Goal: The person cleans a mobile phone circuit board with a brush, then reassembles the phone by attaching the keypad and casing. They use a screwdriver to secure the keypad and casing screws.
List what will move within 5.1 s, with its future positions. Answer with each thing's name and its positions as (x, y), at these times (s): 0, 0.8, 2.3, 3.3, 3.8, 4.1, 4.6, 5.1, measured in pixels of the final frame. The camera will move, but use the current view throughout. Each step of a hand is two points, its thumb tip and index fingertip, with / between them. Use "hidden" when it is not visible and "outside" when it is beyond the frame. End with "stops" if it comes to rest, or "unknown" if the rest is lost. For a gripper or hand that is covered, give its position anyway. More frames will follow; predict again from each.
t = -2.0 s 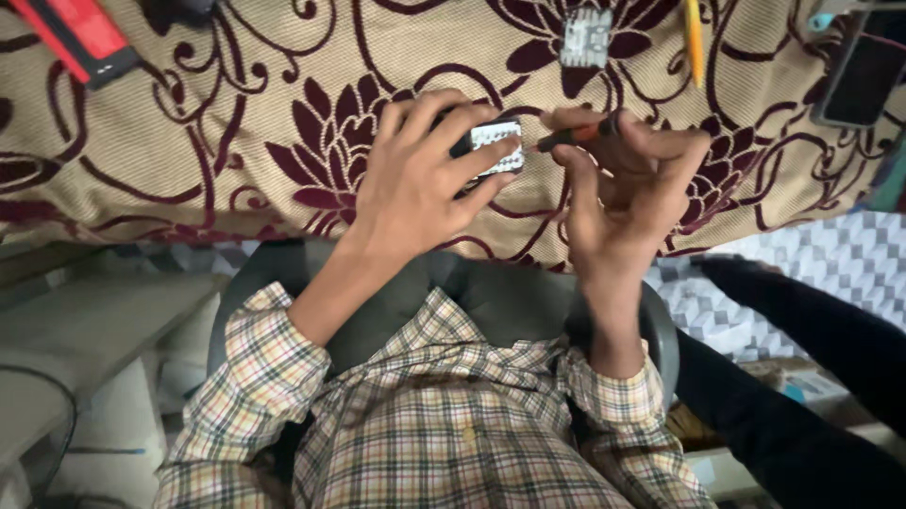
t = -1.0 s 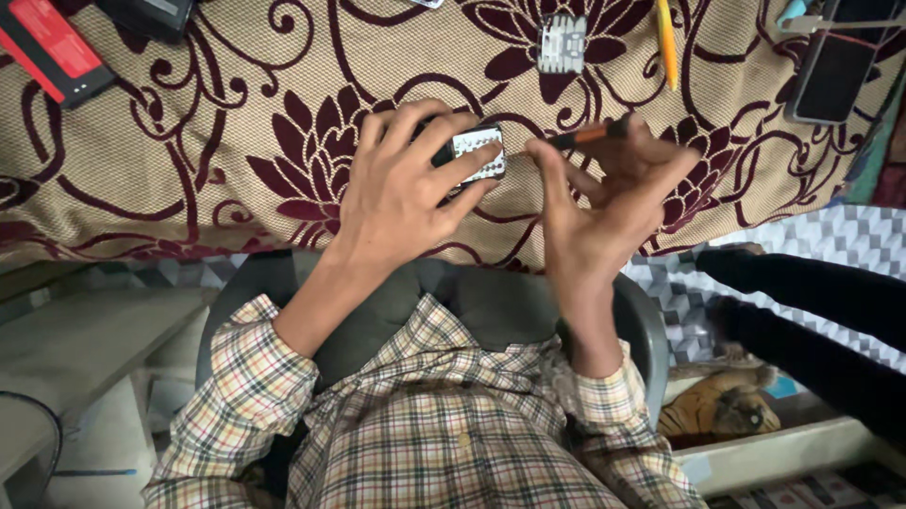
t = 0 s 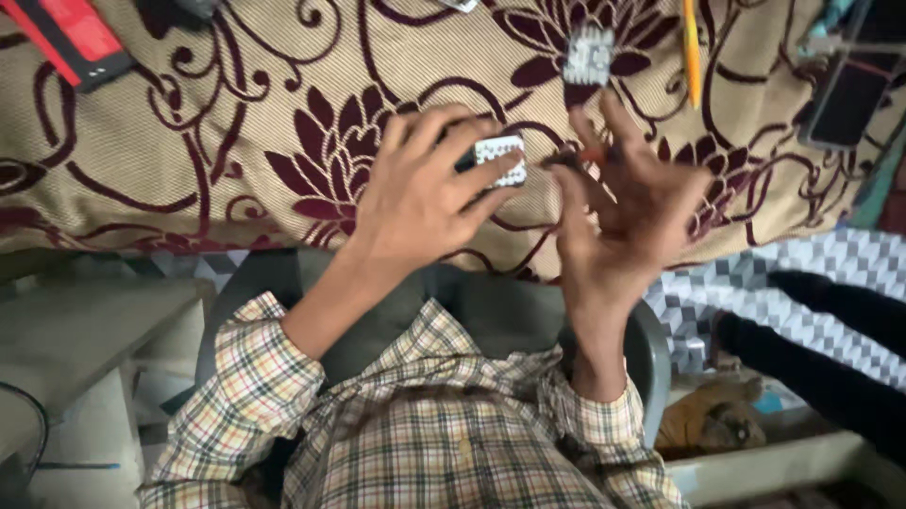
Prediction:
orange and black screwdriver: (575, 157) (587, 169) (618, 159) (594, 147) (592, 145) (594, 149) (589, 146) (561, 113)
left hand: (512, 188)/(516, 151) (508, 190)/(514, 152) (510, 188)/(507, 135) (505, 190)/(501, 136) stops
right hand: (557, 157)/(628, 155) (563, 171)/(622, 198) (597, 154)/(677, 161) (590, 145)/(660, 159) (586, 144)/(656, 157) (590, 145)/(663, 161) (585, 144)/(655, 156) (553, 112)/(611, 90)

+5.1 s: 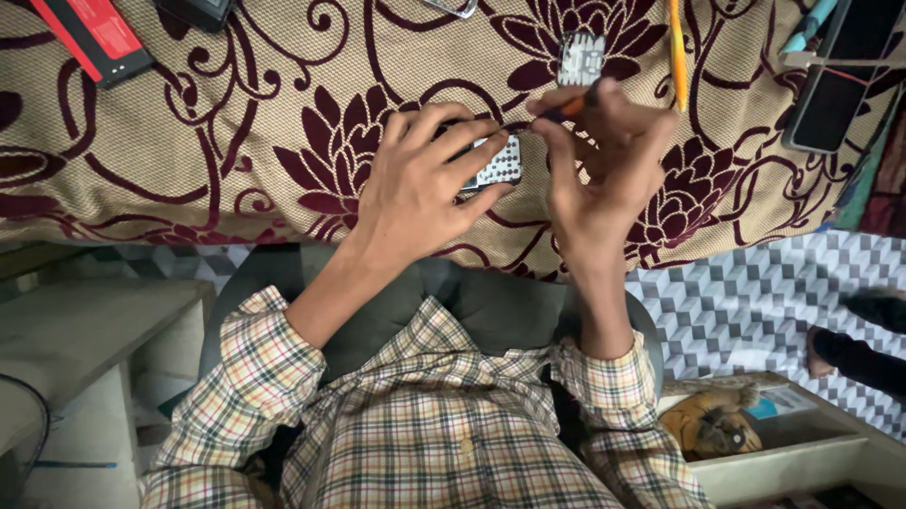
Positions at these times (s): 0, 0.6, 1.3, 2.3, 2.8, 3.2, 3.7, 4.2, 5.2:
black mobile phone body: (466, 165) (467, 163) (465, 159) (468, 155) (454, 141) (450, 140) (452, 146) stops
orange and black screwdriver: (558, 110) (561, 99) (570, 97) (592, 104) (649, 109) (646, 111) stops
phone keypad: (580, 59) (580, 59) (580, 59) (580, 59) (580, 59) (560, 72) (492, 142) stops
left hand: (503, 187)/(499, 137) (506, 187)/(501, 136) (504, 186)/(498, 133) (502, 182)/(494, 131) (473, 178)/(473, 88) (462, 185)/(463, 99) (469, 188)/(467, 114) (474, 183)/(470, 118) (468, 183)/(468, 122)
right hand: (550, 112)/(601, 89) (532, 110)/(603, 87) (543, 91)/(612, 87) (574, 97)/(650, 103) (667, 93)/(711, 30) (555, 100)/(559, 26) (505, 179)/(500, 112) (490, 189)/(530, 88) (491, 185)/(537, 89)

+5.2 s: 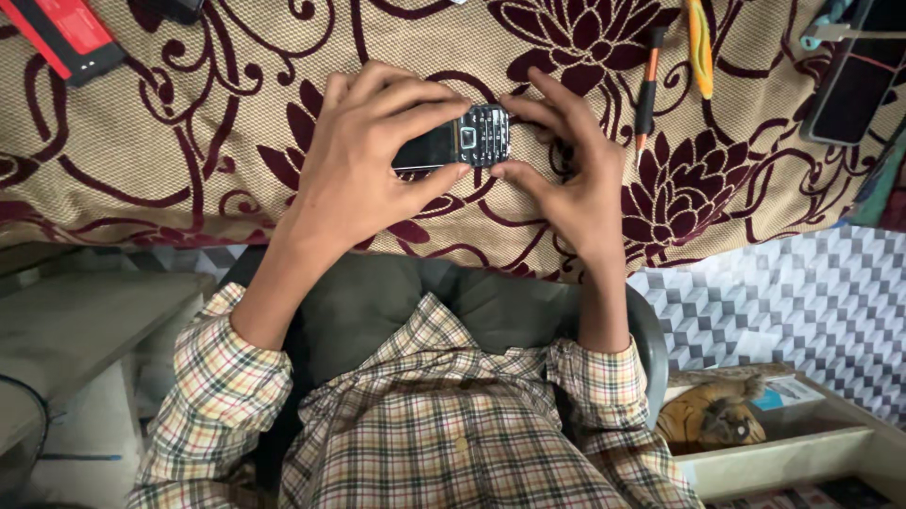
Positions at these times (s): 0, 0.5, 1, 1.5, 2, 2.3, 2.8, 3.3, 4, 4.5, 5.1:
black mobile phone body: (447, 139) (442, 133) (449, 131) (449, 131) (453, 133) (452, 135) (460, 143) (456, 140) (480, 133) (478, 147) (474, 165)
phone keypad: (484, 136) (480, 129) (493, 125) (493, 125) (493, 131) (492, 135) (500, 140) (499, 136) (519, 113) (511, 130) (493, 139)
silver-edged phone front casing: hidden hidden hidden (457, 123) (451, 132) (452, 134) (460, 141) (456, 140) (480, 133) (479, 148) (473, 166)
left hand: (463, 173)/(463, 108) (463, 172)/(460, 94) (420, 96)/(341, 1) (438, 168)/(440, 89) (431, 188)/(428, 97) (432, 166)/(428, 90) (440, 179)/(457, 101) (447, 179)/(454, 97) (473, 168)/(462, 104) (478, 181)/(479, 109) (464, 136)/(471, 124)
right hand: (488, 175)/(536, 71) (547, 74)/(571, 18) unknown

